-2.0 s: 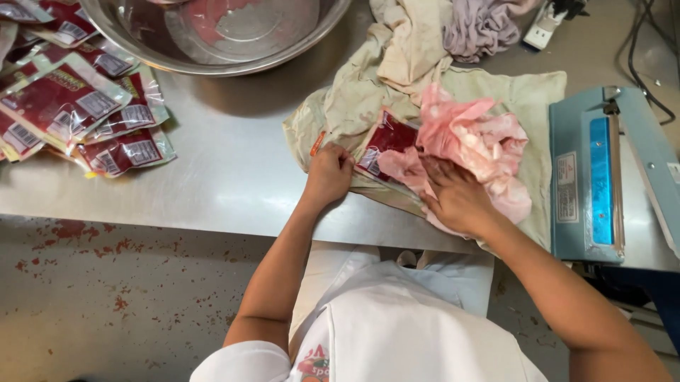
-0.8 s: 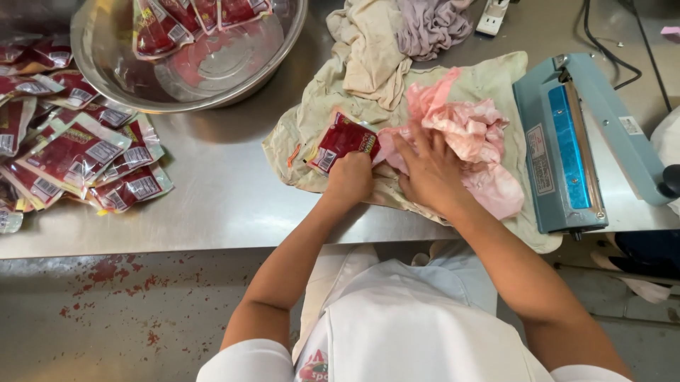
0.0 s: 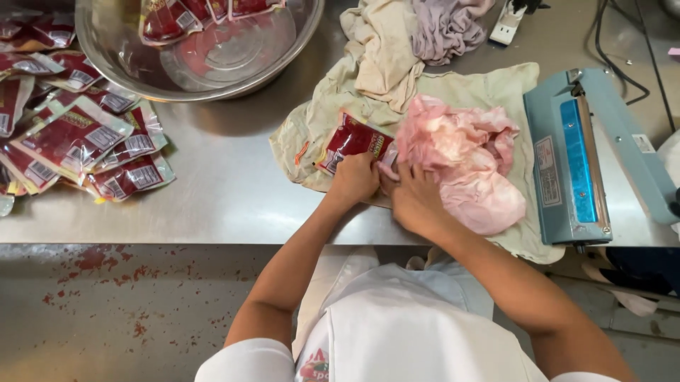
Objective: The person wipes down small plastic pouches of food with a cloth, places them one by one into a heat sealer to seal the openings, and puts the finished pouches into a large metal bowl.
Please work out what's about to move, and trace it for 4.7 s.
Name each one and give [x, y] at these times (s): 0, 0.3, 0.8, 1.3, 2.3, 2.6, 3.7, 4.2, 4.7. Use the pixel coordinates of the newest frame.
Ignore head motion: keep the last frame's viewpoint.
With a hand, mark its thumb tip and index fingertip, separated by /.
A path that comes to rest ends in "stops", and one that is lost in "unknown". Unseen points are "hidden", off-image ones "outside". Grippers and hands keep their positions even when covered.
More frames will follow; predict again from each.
red food pouch: [355, 147] [356, 149] [357, 152] [356, 151] [30, 133] outside outside stops
red food pouch: [168, 20] [168, 20] [168, 20] [168, 20] [168, 20] [168, 20] outside [369, 147] [375, 156]
pink cloth: [460, 157] [461, 154] [455, 157] [453, 153] [472, 140] [471, 134] [478, 138] [472, 155] [472, 155]
left hand: [375, 165]/[372, 167] [371, 198]/[368, 190] [368, 197]/[369, 198] [369, 196]/[371, 195] outside outside outside [358, 134]/[351, 138] [364, 164]/[351, 139]
right hand: [391, 191]/[381, 183] [392, 186]/[387, 182] [388, 191]/[383, 186] [387, 184]/[378, 172] [422, 155]/[413, 132] [428, 165]/[413, 130] [432, 156]/[418, 123] [370, 126]/[376, 117] [407, 154]/[407, 158]

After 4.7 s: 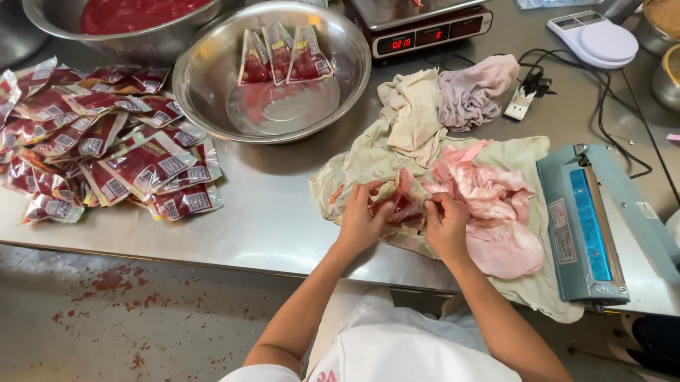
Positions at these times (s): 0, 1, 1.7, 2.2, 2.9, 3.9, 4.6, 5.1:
red food pouch: [399, 201] [405, 213] [405, 208] [405, 204] [407, 199] [391, 211] [386, 215] [381, 218]
pink cloth: [487, 207] [487, 207] [482, 215] [495, 195] [500, 202] [505, 197] [405, 217] [436, 221]
pale green stained cloth: [438, 204] [438, 204] [438, 204] [438, 204] [440, 222] [434, 210] stops
left hand: [391, 206]/[380, 184] [367, 199]/[372, 202] [369, 195]/[371, 197] [372, 188]/[374, 191] [376, 181]/[376, 179] [360, 197]/[361, 196] [364, 207]/[367, 202] [373, 204]/[372, 207]
right hand: [428, 201]/[428, 205] [437, 210]/[440, 210] [444, 182]/[446, 155] [530, 148]/[520, 126] [362, 236]/[365, 228] [458, 209]/[456, 187] [361, 228]/[344, 181] [424, 197]/[423, 198]

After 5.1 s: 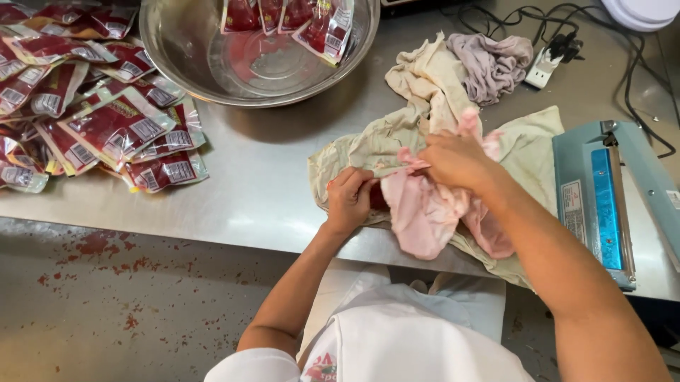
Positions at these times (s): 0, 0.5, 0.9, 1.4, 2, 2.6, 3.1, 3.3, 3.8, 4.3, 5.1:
red food pouch: [382, 191] [386, 192] [389, 193] [393, 194] [399, 190] [493, 219] [594, 249] [588, 207] [582, 197] stops
pink cloth: [441, 196] [418, 188] [423, 195] [452, 199] [503, 166] [491, 151] stops
blue heat sealer arm with black knob: [654, 194] [654, 194] [654, 194] [654, 194] [654, 194] [654, 194] [654, 194] [654, 194] [647, 200] [641, 199] [660, 198]
left hand: [375, 177]/[374, 180] [361, 179]/[363, 177] [367, 179]/[368, 187] [372, 180]/[378, 183] [366, 178]/[373, 178] [445, 216]/[474, 206] [581, 244]/[576, 237] [574, 212]/[564, 197] [560, 205]/[556, 189] [559, 204]/[552, 191] [564, 198]/[551, 190]
right hand: [430, 169]/[428, 170] [355, 211]/[342, 134] [385, 192]/[389, 182] [440, 181]/[438, 176] [485, 135]/[475, 72] [539, 219]/[537, 241] [646, 261]/[666, 274] outside [672, 257]/[670, 230] [654, 264]/[651, 246] outside/[671, 244]

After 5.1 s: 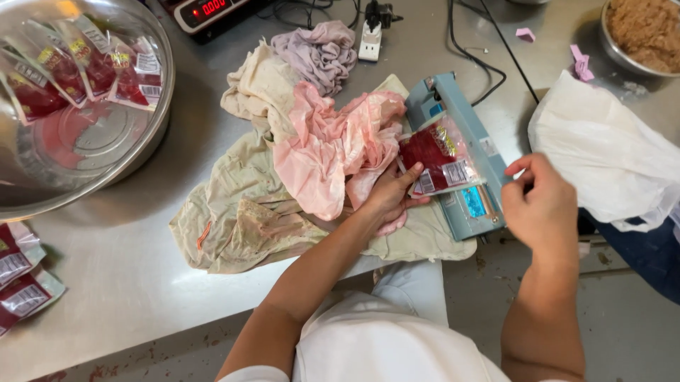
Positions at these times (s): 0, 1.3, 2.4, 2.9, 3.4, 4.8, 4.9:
red food pouch: [439, 158] [437, 151] [263, 220] [253, 212] [242, 204] [252, 202] [252, 200]
pink cloth: [337, 146] [337, 146] [271, 171] [283, 177] [305, 184] [360, 171] [359, 169]
blue heat sealer arm with black knob: [477, 145] [476, 144] [445, 155] stops
left hand: [421, 165]/[417, 156] [434, 152]/[424, 141] [234, 230]/[229, 232] [226, 237]/[223, 239] [220, 232]/[218, 235] [288, 227]/[282, 224] [284, 225]/[279, 220]
right hand: [521, 188]/[509, 179] [511, 190]/[501, 185] [257, 217]/[243, 201] [243, 233]/[226, 219] [287, 248]/[279, 234] [317, 219]/[320, 196] [314, 218]/[316, 195]

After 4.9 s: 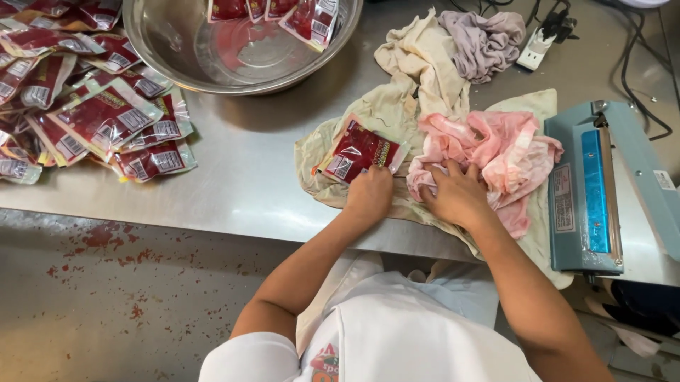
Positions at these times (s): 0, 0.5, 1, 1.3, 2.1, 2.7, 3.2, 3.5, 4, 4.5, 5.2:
red food pouch: [363, 153] [355, 154] [358, 155] [359, 152] [360, 154] [360, 152] [358, 152] [338, 170] hidden hidden hidden
red food pouch: [311, 21] [311, 21] [311, 21] [311, 21] [311, 21] [311, 21] [311, 21] [311, 21] [311, 21] [311, 21] outside
pink cloth: [487, 161] [467, 166] [466, 165] [462, 170] [469, 165] [459, 171] [468, 163] [468, 165] [467, 149] [467, 152] [475, 157]
left hand: [381, 187]/[379, 181] [381, 174]/[377, 179] [384, 178]/[377, 181] [377, 198]/[378, 197] [386, 182]/[380, 184] [382, 177]/[382, 183] [380, 184]/[377, 185] [314, 146]/[314, 146] outside outside outside
right hand: [423, 189]/[429, 170] [405, 203]/[393, 182] [403, 181]/[399, 170] [398, 199]/[388, 186] [425, 181]/[409, 168] [406, 205]/[402, 206] [409, 173]/[405, 148] [414, 167]/[409, 143] [424, 168]/[414, 147] [417, 169]/[415, 148] [416, 168]/[416, 146]

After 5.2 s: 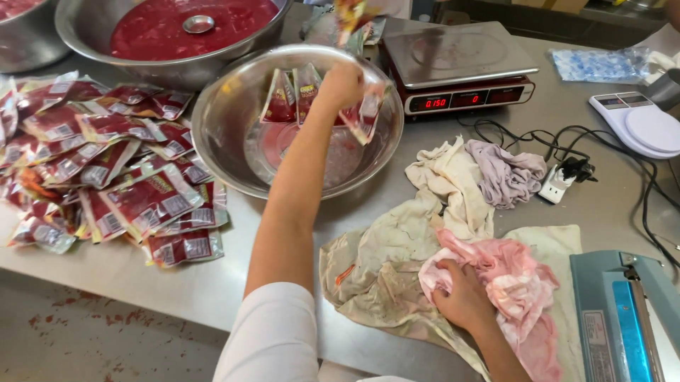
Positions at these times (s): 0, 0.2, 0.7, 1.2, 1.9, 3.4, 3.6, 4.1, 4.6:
red food pouch: [362, 112] [376, 87] [404, 265] [400, 288] [399, 287] [389, 289] [391, 290] [396, 292] [402, 295]
pink cloth: [499, 292] [499, 294] [500, 298] [500, 298] [500, 298] [469, 292] [423, 296] [441, 311] [481, 334]
left hand: [373, 82]/[353, 93] [357, 55]/[365, 61] [397, 253]/[385, 256] [378, 291]/[382, 274] [364, 269]/[369, 259] [366, 266]/[368, 265] [366, 271]/[364, 269] [374, 276]/[374, 290] [383, 274]/[381, 278]
right hand: [438, 290]/[437, 266] [439, 291]/[438, 266] [413, 262]/[423, 248] [433, 287]/[429, 289] [440, 289]/[437, 293] [414, 294]/[415, 272] [357, 297]/[361, 236] [381, 298]/[407, 289] [428, 309]/[449, 300]

